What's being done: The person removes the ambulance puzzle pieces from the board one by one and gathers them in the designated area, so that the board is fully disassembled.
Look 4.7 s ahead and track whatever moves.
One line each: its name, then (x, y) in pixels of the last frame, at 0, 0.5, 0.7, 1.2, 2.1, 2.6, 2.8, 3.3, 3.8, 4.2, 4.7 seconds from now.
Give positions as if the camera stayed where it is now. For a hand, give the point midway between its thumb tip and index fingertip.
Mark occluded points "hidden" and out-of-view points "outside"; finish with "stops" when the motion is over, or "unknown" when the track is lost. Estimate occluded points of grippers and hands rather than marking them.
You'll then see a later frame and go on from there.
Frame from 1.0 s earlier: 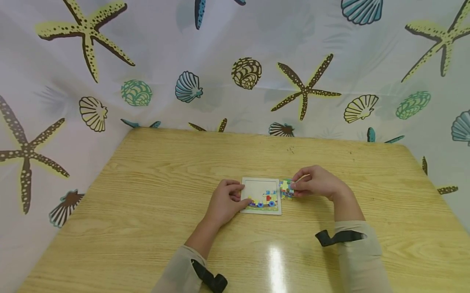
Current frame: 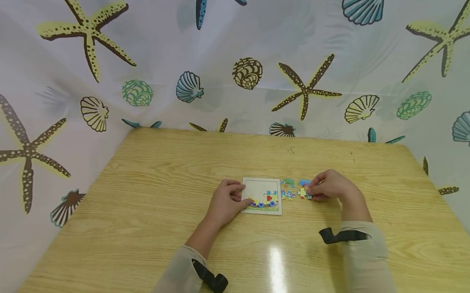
puzzle piece with red cross: (271, 195) (271, 195) (271, 195) (271, 195) (270, 195) (271, 195) (271, 196) (274, 195) (283, 190) (295, 189) (308, 189)
right hand: (288, 187) (289, 187) (284, 184) (270, 184) (259, 191) (260, 190) (259, 189) (261, 188) (269, 183) (279, 182) (290, 181)

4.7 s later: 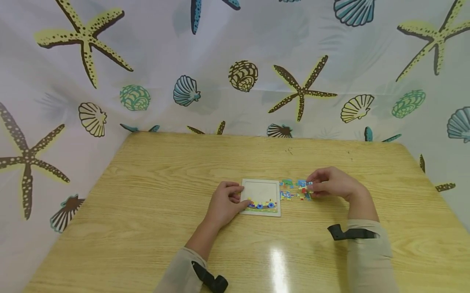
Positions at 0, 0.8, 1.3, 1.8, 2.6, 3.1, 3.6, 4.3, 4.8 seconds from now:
puzzle piece with red cross: (306, 189) (324, 193) stops
right hand: (288, 181) (304, 186) (307, 190) (303, 184) (280, 180) (268, 183) (255, 187) (241, 191) (237, 192)

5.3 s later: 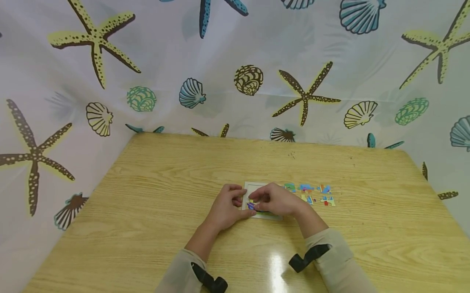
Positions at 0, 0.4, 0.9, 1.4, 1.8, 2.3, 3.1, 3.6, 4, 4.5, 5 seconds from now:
corner puzzle piece with purple patch: (251, 206) (253, 204) (257, 202) (266, 200) (276, 199) (287, 204) (290, 214) stops
right hand: (238, 197) (239, 196) (243, 193) (252, 191) (261, 191) (271, 196) (273, 205) (257, 197) (252, 201) (252, 203) (253, 199)

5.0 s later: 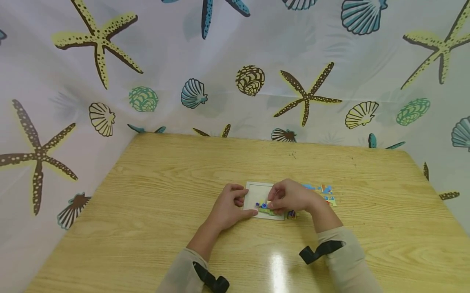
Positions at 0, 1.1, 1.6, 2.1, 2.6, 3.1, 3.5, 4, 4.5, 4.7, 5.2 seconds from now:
edge puzzle piece with blue wheel and dark stripe: (264, 208) (294, 207) (308, 213) stops
corner puzzle piece with blue wheel: (275, 209) (275, 209) (275, 209) (275, 209) (275, 209) (275, 209) (274, 209) (274, 208) (283, 203) (289, 204) (305, 208)
right hand: (254, 199) (279, 197) (291, 203) (294, 204) (274, 192) (261, 198) (257, 201) (258, 203) (266, 195) (271, 196) (286, 200)

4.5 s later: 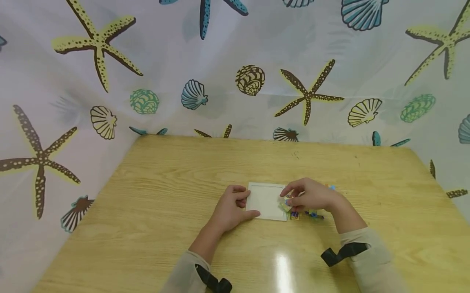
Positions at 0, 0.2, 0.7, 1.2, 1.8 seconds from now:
corner puzzle piece with blue wheel: (286, 203) (292, 204) (309, 209) (323, 210) (334, 215)
right hand: (268, 195) (274, 196) (289, 200) (302, 201) (311, 206)

